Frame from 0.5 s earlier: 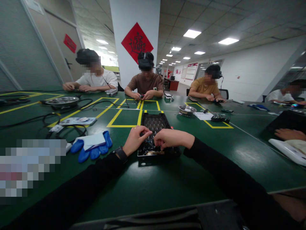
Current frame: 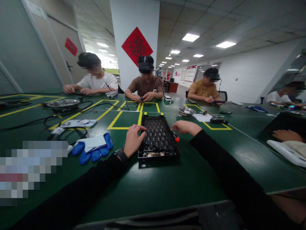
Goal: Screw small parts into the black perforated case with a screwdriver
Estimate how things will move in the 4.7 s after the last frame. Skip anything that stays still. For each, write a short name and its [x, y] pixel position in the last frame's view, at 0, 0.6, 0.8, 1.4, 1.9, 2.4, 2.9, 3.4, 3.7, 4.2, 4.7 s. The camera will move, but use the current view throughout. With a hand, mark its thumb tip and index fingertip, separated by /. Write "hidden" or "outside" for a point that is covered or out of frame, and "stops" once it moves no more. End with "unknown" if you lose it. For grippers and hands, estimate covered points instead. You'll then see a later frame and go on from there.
red and black screwdriver: [176, 137] [186, 116] [181, 115] [169, 124] [169, 122] stops
left hand: [145, 132]/[146, 131] [142, 129]/[142, 127] [150, 125]/[152, 126] [161, 136]/[160, 139] [161, 142]/[161, 142] stops
right hand: [181, 132]/[173, 132] [182, 117]/[181, 114] [180, 114]/[176, 118] [168, 123]/[166, 123] [168, 124]/[167, 122] [168, 125]/[167, 124] [168, 126]/[167, 124] [167, 126]/[167, 124] [167, 126]/[168, 125] [167, 127]/[167, 125] [170, 125]/[164, 124]

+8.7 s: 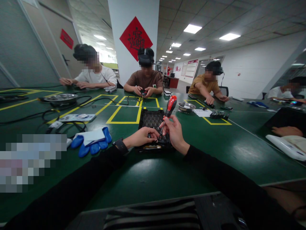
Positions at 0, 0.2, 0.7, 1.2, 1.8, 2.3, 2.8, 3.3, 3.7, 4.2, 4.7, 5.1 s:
red and black screwdriver: [166, 116] [169, 116] [168, 116] [167, 116] [167, 116] [169, 116] [167, 116] [166, 116] [168, 115] [176, 125] [174, 124] [172, 123]
left hand: [158, 141]/[160, 138] [158, 141]/[160, 138] [159, 132]/[158, 139] [159, 137]/[160, 138] [157, 139]/[160, 138] [159, 137]/[160, 137] [159, 136]/[159, 137] [159, 137]/[160, 137] [159, 136]/[159, 136] [142, 122]/[139, 122] [140, 125]/[138, 126] [140, 125]/[139, 125]
right hand: [167, 119]/[166, 119] [169, 118]/[167, 119] [168, 118]/[168, 119] [167, 119]/[166, 120] [167, 119]/[166, 119] [169, 118]/[168, 119] [168, 118]/[165, 117] [168, 118]/[163, 117] [169, 118]/[165, 117] [176, 121]/[177, 128] [159, 122]/[158, 122] [153, 125]/[153, 126]

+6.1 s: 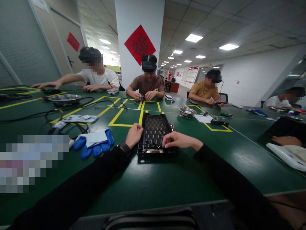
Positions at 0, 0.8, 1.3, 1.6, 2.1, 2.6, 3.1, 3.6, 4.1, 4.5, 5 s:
right hand: [166, 147]/[163, 147] [163, 149]/[165, 141] stops

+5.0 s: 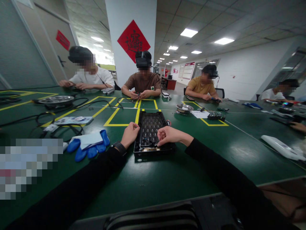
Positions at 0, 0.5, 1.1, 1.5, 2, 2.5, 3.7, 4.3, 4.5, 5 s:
red and black screwdriver: [169, 124] [169, 124] [169, 124] [169, 124] [169, 124] [170, 127] [163, 117] [168, 116] [168, 116] [165, 115]
left hand: [139, 127]/[138, 128] [139, 128]/[138, 128] [138, 128]/[138, 128] [139, 128]/[138, 128] [138, 127]/[138, 128] [138, 128]/[137, 127] [138, 123]/[138, 122] [157, 125]/[154, 130] [159, 129]/[157, 131] [160, 135]/[159, 134]
right hand: [158, 147]/[161, 140] [158, 146]/[161, 139] [158, 145]/[160, 139] [159, 148]/[160, 141] [157, 136]/[160, 134] [171, 127]/[169, 125] [166, 110]/[160, 113] [169, 114]/[166, 113] [169, 115]/[166, 113] [168, 115]/[161, 115]

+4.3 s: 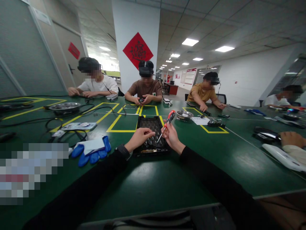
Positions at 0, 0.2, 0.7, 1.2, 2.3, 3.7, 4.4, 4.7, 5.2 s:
left hand: [155, 133]/[153, 137] [157, 137]/[156, 139] [158, 142]/[158, 142] stops

